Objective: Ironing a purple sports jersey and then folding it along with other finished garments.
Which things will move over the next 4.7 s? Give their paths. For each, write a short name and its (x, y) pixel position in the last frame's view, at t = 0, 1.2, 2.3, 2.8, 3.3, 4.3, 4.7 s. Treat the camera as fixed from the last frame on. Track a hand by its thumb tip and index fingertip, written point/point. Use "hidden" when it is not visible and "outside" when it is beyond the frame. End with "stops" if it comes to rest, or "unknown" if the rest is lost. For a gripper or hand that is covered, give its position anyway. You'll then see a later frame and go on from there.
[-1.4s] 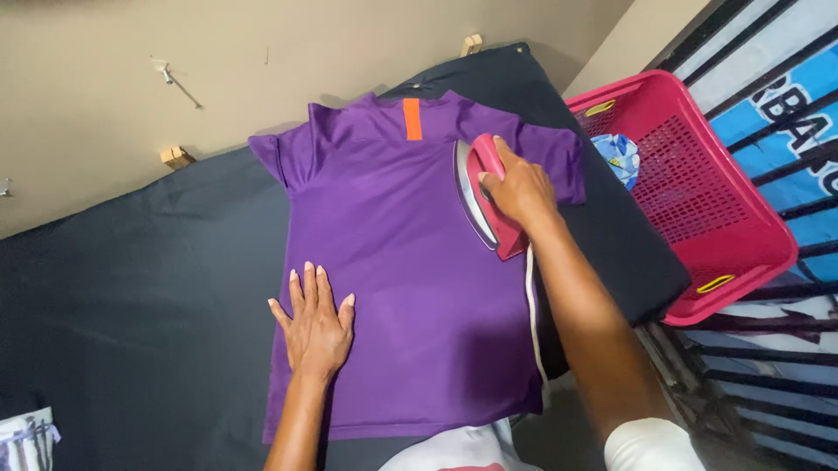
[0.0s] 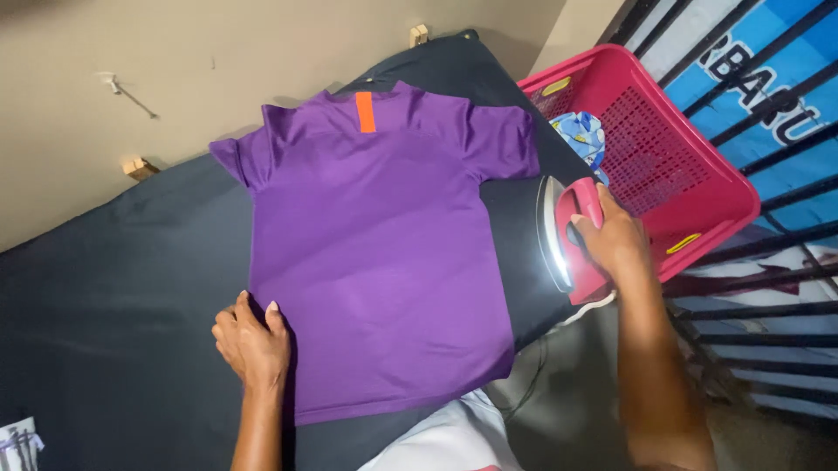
pink clothes iron: (576, 241) (589, 251) (589, 251) (589, 251) (589, 251) (594, 253) (488, 248)
purple sports jersey: (377, 255) (382, 347) (340, 354) (339, 336) (347, 317) stops
left hand: (274, 306)/(241, 293) outside (151, 337)/(92, 350) (123, 340)/(77, 346) (427, 248)/(424, 215) (433, 222)/(416, 191) (418, 217)/(412, 192)
right hand: (573, 218)/(606, 181) (523, 391)/(525, 383) (275, 246)/(275, 228) (333, 204)/(336, 183) (500, 201)/(509, 189) (589, 232)/(624, 190) (476, 233)/(483, 187)

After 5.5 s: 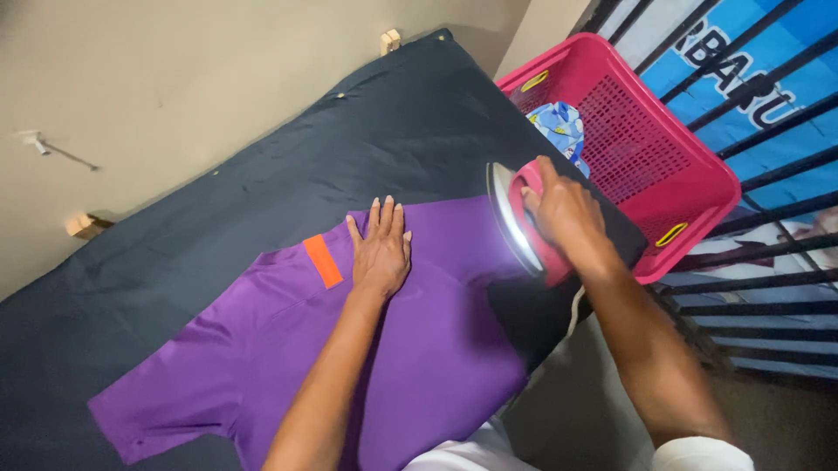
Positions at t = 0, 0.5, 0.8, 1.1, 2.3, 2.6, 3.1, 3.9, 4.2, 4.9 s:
pink clothes iron: (526, 222) (435, 263) (386, 283) (392, 247) (292, 278) (285, 294) (246, 371) (224, 333) (198, 418) (149, 378)
purple sports jersey: (360, 364) (363, 377) (362, 382) (362, 383) (368, 376) (366, 373) (368, 380) stops
left hand: (407, 232)/(397, 205) (253, 292)/(216, 279) (241, 301)/(220, 305) (226, 302)/(209, 309) (105, 408)/(105, 420) (103, 421)/(34, 434) (78, 448)/(19, 453) outside outside outside
right hand: (523, 192)/(543, 154) (412, 266)/(405, 219) (358, 292)/(345, 249) (358, 237)/(354, 194) (232, 287)/(221, 244) (211, 311)/(198, 262) (170, 419)/(141, 376) (148, 364)/(123, 319) outside/(80, 443) (67, 419)/(32, 375)

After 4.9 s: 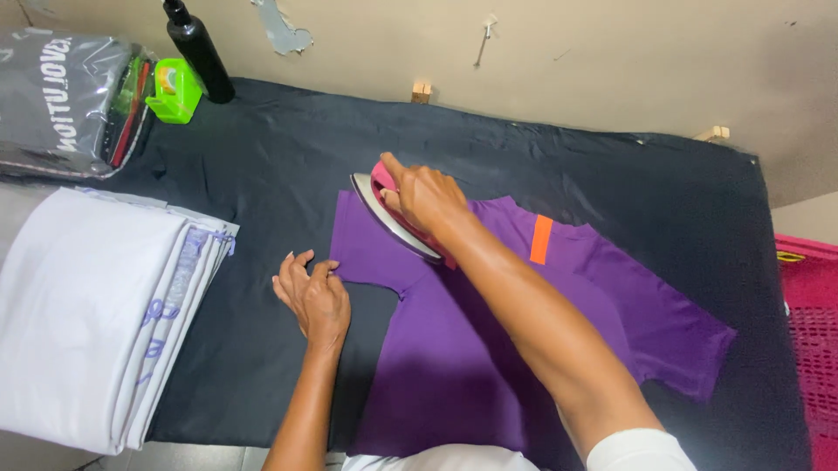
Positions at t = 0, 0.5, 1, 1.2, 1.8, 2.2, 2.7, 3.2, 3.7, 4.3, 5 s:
pink clothes iron: (399, 215) (392, 261) (404, 219) (434, 217) (550, 285) (563, 256) (640, 261) (726, 287) (825, 346) outside outside
purple sports jersey: (482, 343) (482, 343) (482, 343) (482, 343) (482, 343) (482, 343) (482, 343) (482, 343) (482, 343) (499, 366) (663, 301)
left hand: (331, 277)/(335, 268) (339, 276)/(332, 268) (333, 276)/(331, 262) (333, 277)/(334, 259) (396, 240)/(378, 209) (379, 230)/(360, 202) (379, 227)/(360, 200) (377, 226)/(359, 199) (376, 225)/(359, 197) (456, 243)/(446, 221) (517, 29)/(514, 3)
right hand: (384, 197)/(388, 156) (364, 253)/(361, 208) (383, 199)/(389, 161) (415, 193)/(426, 152) (518, 260)/(533, 222) (528, 233)/(542, 196) (611, 240)/(629, 203) (697, 258)/(723, 227) (808, 309)/outside (636, 316)/(660, 293) outside

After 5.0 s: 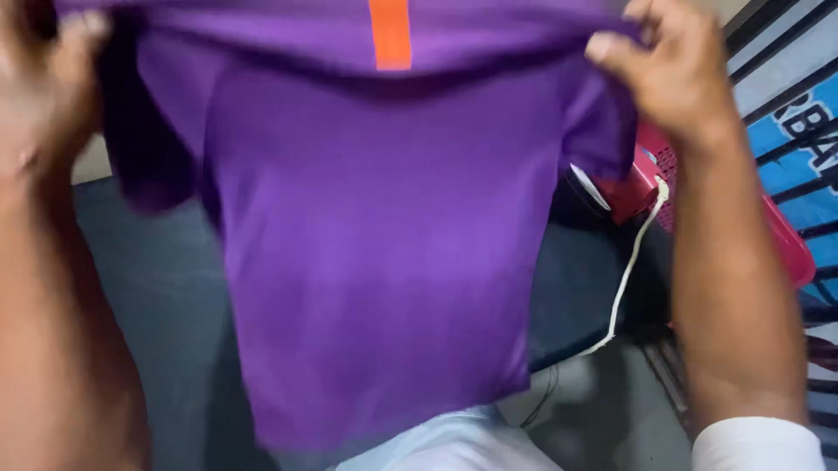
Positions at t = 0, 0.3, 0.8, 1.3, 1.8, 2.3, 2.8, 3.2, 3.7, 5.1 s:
pink clothes iron: (626, 181) (626, 181) (626, 181) (626, 181) (626, 181) (626, 181) (601, 178) (585, 189) (437, 284) (485, 175)
purple sports jersey: (386, 216) (392, 225) (400, 236) (411, 274) (409, 274) (404, 278) (406, 281) (393, 273) stops

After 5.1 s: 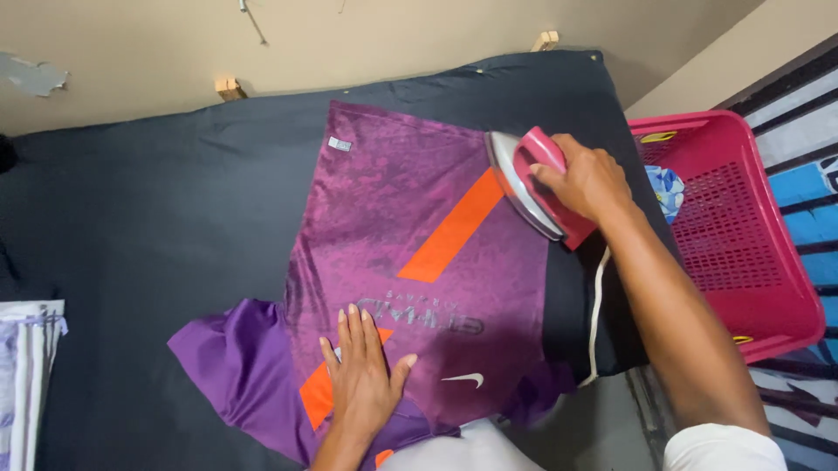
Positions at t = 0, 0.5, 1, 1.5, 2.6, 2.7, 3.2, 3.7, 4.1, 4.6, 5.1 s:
pink clothes iron: (540, 187) (386, 281) (409, 205) (420, 160) (383, 143) (386, 142) (344, 319) (475, 250) (478, 291) (504, 299) (628, 265)
left hand: (411, 355)/(360, 315) (348, 304)/(304, 277) (348, 308)/(305, 283) (348, 309)/(304, 283) (347, 320)/(297, 294) (346, 330)/(293, 304) (341, 357)/(282, 334) (337, 356)/(278, 331) (339, 356)/(297, 324) (367, 358)/(342, 324) (363, 359)/(341, 325)
right hand: (537, 170)/(553, 141) (395, 294)/(389, 256) (407, 206)/(411, 169) (411, 151)/(422, 122) (376, 126)/(392, 102) (376, 127)/(392, 102) (354, 333)/(345, 291) (469, 243)/(477, 206) (473, 303)/(474, 261) (496, 305)/(507, 265) (627, 242)/(651, 224)

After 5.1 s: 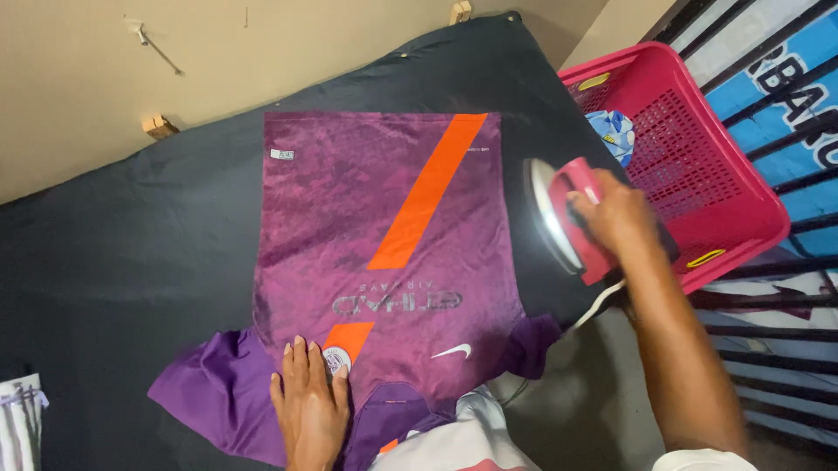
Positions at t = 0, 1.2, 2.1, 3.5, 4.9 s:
pink clothes iron: (572, 220) (610, 221) (610, 221) (601, 231) (515, 257)
purple sports jersey: (385, 267) (365, 218) (347, 212) (359, 211) (351, 212)
left hand: (338, 371)/(309, 344) (220, 150)/(215, 162) (425, 320)/(413, 286) (448, 341)/(439, 324) (443, 329)/(443, 326)
right hand: (568, 198)/(588, 175) (466, 120)/(476, 123) (507, 242)/(529, 210) (594, 211)/(620, 166) (507, 252)/(514, 203)

